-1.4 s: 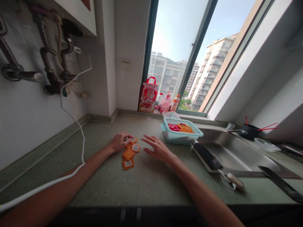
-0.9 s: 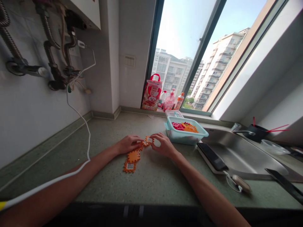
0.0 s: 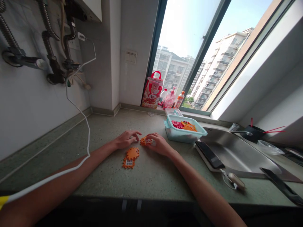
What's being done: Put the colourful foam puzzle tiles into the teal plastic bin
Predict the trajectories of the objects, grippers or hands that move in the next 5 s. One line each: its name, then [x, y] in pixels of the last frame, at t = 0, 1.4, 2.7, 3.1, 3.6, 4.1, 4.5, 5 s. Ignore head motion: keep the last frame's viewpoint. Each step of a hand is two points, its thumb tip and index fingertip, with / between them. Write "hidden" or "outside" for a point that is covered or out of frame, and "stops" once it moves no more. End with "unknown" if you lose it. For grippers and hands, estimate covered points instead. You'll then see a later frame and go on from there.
teal plastic bin: [185, 131] [185, 131] [185, 131] [185, 131] [185, 131] [185, 131] [184, 130] [143, 130]
orange foam tile with label: [146, 142] [144, 143] [126, 160] [128, 157] [189, 120] hidden hidden hidden
plain orange foam tile: [133, 153] [133, 153] [124, 162] [128, 158] [190, 119] hidden hidden hidden
orange foam tile with label: [128, 163] [128, 163] [124, 165] [128, 160] [190, 120] hidden hidden hidden
pile of colourful foam tiles: [184, 125] [184, 125] [184, 125] [184, 125] [184, 125] [184, 125] [185, 124] [143, 124]
left hand: [136, 139]/[142, 137] [138, 133]/[135, 141] [134, 124]/[135, 134] [134, 124]/[135, 134] [134, 123]/[135, 133] [135, 125]/[135, 134] [132, 122]/[135, 129] [124, 118]/[126, 113]
right hand: [149, 145]/[146, 140] [148, 146]/[144, 142] [131, 172]/[126, 163] [128, 166]/[127, 159] [184, 120]/[186, 118] [195, 123]/[193, 125] [191, 125]/[191, 126] [150, 128]/[151, 126]

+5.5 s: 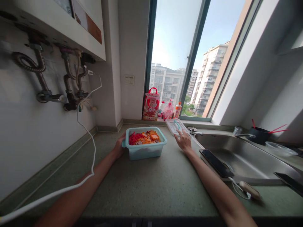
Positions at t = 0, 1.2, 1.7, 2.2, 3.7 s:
teal plastic bin: [145, 144] [145, 150] [144, 152] [141, 156] [152, 147]
white bin lid with teal handle: [177, 127] [146, 135] [145, 138] [142, 141] [156, 134]
left hand: [129, 135]/[133, 132] [127, 133]/[133, 136] [122, 130]/[135, 135] [130, 138]/[132, 128] [122, 131]/[128, 131]
right hand: [176, 134]/[177, 130] [154, 134]/[156, 136] [154, 139]/[156, 141] [154, 137]/[154, 141] [167, 128]/[164, 135]

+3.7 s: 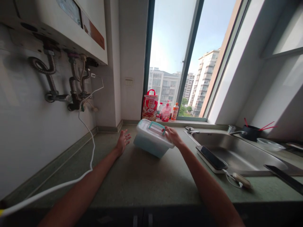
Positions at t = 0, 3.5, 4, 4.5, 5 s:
teal plastic bin: [151, 143] [184, 136] [184, 136] [184, 136] [180, 135]
white bin lid with teal handle: [155, 131] [185, 126] stops

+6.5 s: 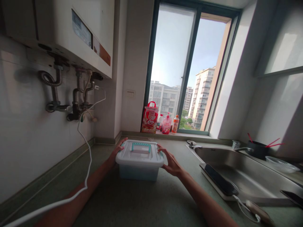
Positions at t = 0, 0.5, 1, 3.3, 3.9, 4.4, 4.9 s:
white bin lid with teal handle: [141, 153] [140, 153] [140, 153] [137, 152] [177, 137] [175, 140] [173, 139]
left hand: [124, 147]/[127, 139] [123, 149]/[127, 146] stops
right hand: [158, 165]/[158, 152] [157, 165]/[160, 153] [157, 165]/[161, 154] [145, 146]/[146, 149] [180, 138]/[183, 140] [176, 140]/[179, 141] [153, 141]/[154, 145]

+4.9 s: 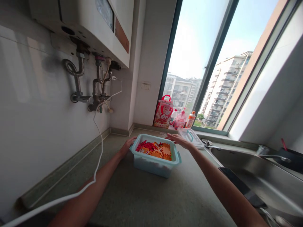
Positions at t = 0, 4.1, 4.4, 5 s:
teal plastic bin: [154, 156] [196, 155] [202, 153] [202, 153]
pile of colourful foam tiles: [154, 149] [121, 147] stops
left hand: [135, 143]/[139, 139] [104, 177]/[112, 158] [124, 172]/[130, 156] [155, 168]/[157, 166]
right hand: [168, 136]/[168, 140] [202, 158]/[217, 149] [187, 157]/[186, 150] [163, 157]/[160, 149]

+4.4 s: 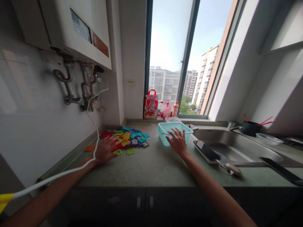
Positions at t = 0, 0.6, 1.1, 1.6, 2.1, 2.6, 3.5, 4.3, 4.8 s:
light blue foam tile: [143, 139] [143, 139] [143, 139] [143, 139] [145, 141] [146, 142] [151, 149] [151, 153] [150, 152]
blue foam tile: hidden hidden hidden hidden hidden [134, 132] [147, 143] [151, 150] [150, 148]
light blue foam tile: [146, 136] [146, 136] [146, 136] [146, 136] [146, 136] [146, 136] [146, 136] [146, 136] [151, 141]
left hand: [119, 154]/[123, 143] [144, 149]/[146, 147] [133, 144]/[137, 145] [140, 148]/[141, 141] [133, 143]/[132, 143] [132, 133]/[133, 132] [147, 151]/[147, 146] [148, 154]/[146, 152] [138, 141]/[134, 143]
right hand: [168, 137]/[168, 132] [151, 141]/[149, 135] [163, 135]/[163, 128] [147, 146]/[144, 138] [147, 146]/[145, 142] [149, 146]/[146, 142] [151, 143]/[149, 143] [149, 146]/[148, 146] [153, 142]/[152, 142]

